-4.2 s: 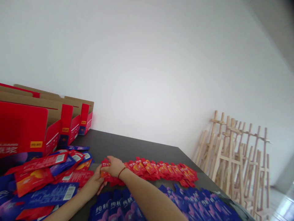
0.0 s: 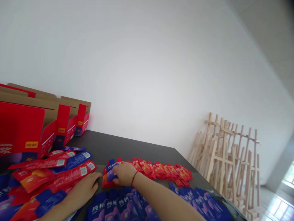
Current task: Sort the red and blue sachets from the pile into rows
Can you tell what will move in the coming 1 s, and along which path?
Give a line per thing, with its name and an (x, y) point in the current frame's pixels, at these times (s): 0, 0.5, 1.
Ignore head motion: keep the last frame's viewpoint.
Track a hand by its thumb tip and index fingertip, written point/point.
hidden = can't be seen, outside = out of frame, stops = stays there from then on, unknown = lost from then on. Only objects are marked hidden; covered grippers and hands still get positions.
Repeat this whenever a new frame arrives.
blue sachet: (112, 170) (109, 172) (102, 181)
left hand: (95, 184)/(104, 177) (99, 188)/(108, 176) (97, 183)/(107, 172)
right hand: (112, 181)/(114, 174) (108, 185)/(113, 175) (104, 193)/(106, 189)

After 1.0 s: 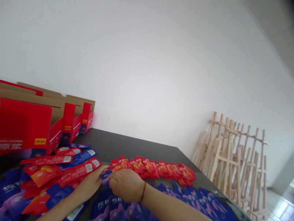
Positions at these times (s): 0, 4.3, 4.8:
left hand: (102, 180)/(111, 169) (106, 217)/(120, 205) (93, 189)/(105, 180)
right hand: (109, 190)/(111, 186) (118, 163)/(116, 156) (115, 169)/(116, 169)

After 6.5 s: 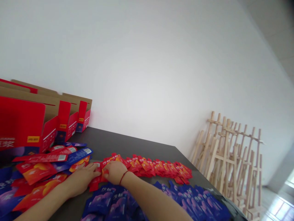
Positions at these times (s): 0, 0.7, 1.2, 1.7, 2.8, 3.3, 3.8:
red sachet: (96, 176) (96, 175) (103, 169) (106, 168) (101, 170) stops
blue sachet: (77, 157) (77, 157) (77, 157) (77, 157) (87, 159) (102, 165) (116, 178)
left hand: (86, 181)/(103, 176) (94, 174)/(95, 178) (104, 159)/(104, 159) (104, 167)/(107, 162) (77, 164)/(81, 167) (100, 155)/(98, 159) (116, 173)/(109, 178)
right hand: (103, 175)/(105, 172) (108, 175)/(107, 171) (112, 164)/(109, 168) (121, 159)/(122, 153) (97, 168)/(98, 162) (100, 170)/(103, 169) (114, 187)/(117, 167)

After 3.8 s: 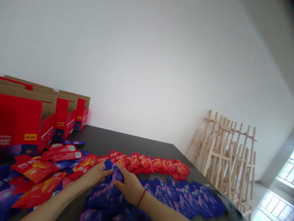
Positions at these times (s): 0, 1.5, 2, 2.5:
blue sachet: (115, 175) (123, 191) hidden hidden
right hand: (114, 183)/(116, 164) (126, 193)/(125, 189) (135, 198)/(135, 188) outside/(123, 201)

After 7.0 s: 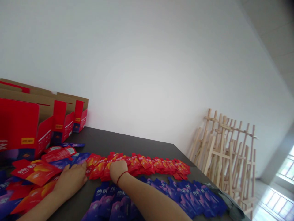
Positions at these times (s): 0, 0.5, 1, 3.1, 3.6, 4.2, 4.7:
red sachet: (92, 162) (94, 160) (103, 179) (106, 165) (106, 164) (107, 165) (99, 169)
left hand: (84, 175)/(86, 165) (86, 163)/(89, 160) (98, 160)/(100, 164) (106, 176)/(110, 164) (107, 174)/(110, 163) (108, 174)/(112, 163) (82, 172)/(85, 165)

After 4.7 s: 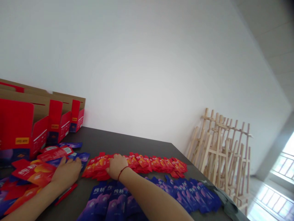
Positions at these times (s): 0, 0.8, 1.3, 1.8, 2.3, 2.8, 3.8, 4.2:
blue sachet: (80, 160) (99, 159) (98, 178) (99, 196) (102, 198) (97, 194) (95, 195) (95, 195)
red sachet: (36, 173) (25, 181) (33, 183) (38, 183) stops
left hand: (78, 172)/(81, 165) (92, 155)/(92, 158) (93, 179)/(92, 181) unknown
right hand: (105, 170)/(111, 163) (101, 165)/(106, 153) (103, 177)/(100, 181) (97, 219)/(102, 194) outside/(112, 215) outside/(125, 209) (160, 182)/(155, 171) (159, 196)/(151, 184)

